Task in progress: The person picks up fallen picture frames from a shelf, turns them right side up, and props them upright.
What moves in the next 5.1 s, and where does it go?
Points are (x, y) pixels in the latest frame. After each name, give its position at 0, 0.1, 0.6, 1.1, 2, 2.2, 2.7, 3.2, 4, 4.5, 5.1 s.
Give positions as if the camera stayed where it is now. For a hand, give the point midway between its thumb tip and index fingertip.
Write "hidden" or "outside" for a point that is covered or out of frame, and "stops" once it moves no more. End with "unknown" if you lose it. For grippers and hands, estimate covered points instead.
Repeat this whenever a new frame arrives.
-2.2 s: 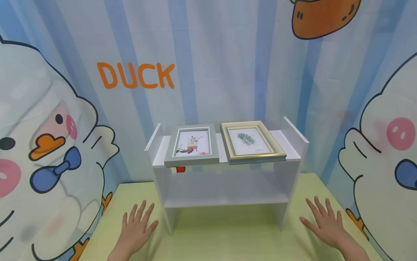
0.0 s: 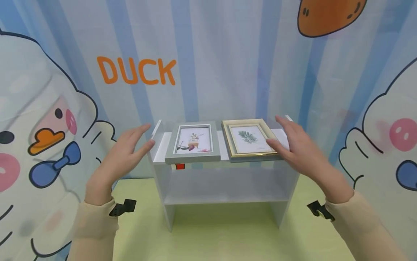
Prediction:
gray picture frame with flower print: (194, 141) (194, 141) (194, 141) (194, 141) (195, 141) (195, 140) (195, 135) (194, 129) (192, 122) (191, 118) (190, 118)
left hand: (157, 134) (160, 132) (177, 126) (181, 131) (179, 138) (178, 137) (176, 132) (177, 129) (174, 123) stops
right hand: (265, 129) (259, 128) (231, 127) (212, 132) (212, 135) (214, 134) (215, 132) (217, 127) (214, 121) stops

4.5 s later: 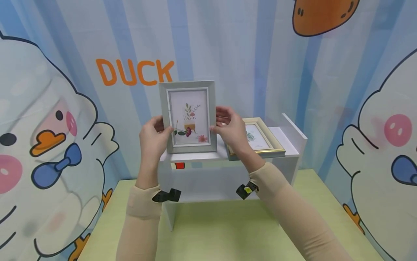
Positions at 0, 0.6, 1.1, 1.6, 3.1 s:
left hand: (172, 123) (171, 124) (170, 127) (171, 130) (188, 134)
right hand: (212, 119) (212, 119) (212, 119) (216, 113) (209, 94)

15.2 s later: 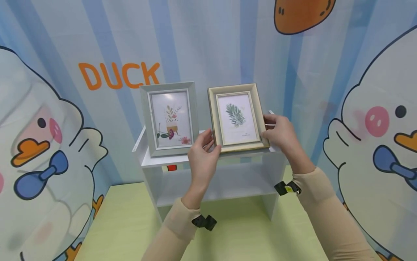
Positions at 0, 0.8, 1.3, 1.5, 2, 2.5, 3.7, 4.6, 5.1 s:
gold picture frame with leaf print: (237, 118) (242, 113) (244, 114) (244, 113) stops
left hand: (215, 137) (215, 129) (217, 127) (217, 127) (217, 126) (217, 127) (230, 132) (235, 131) (241, 133)
right hand: (258, 124) (261, 121) (260, 121) (259, 120) (259, 120) (260, 119) (259, 83) (240, 90) (239, 90)

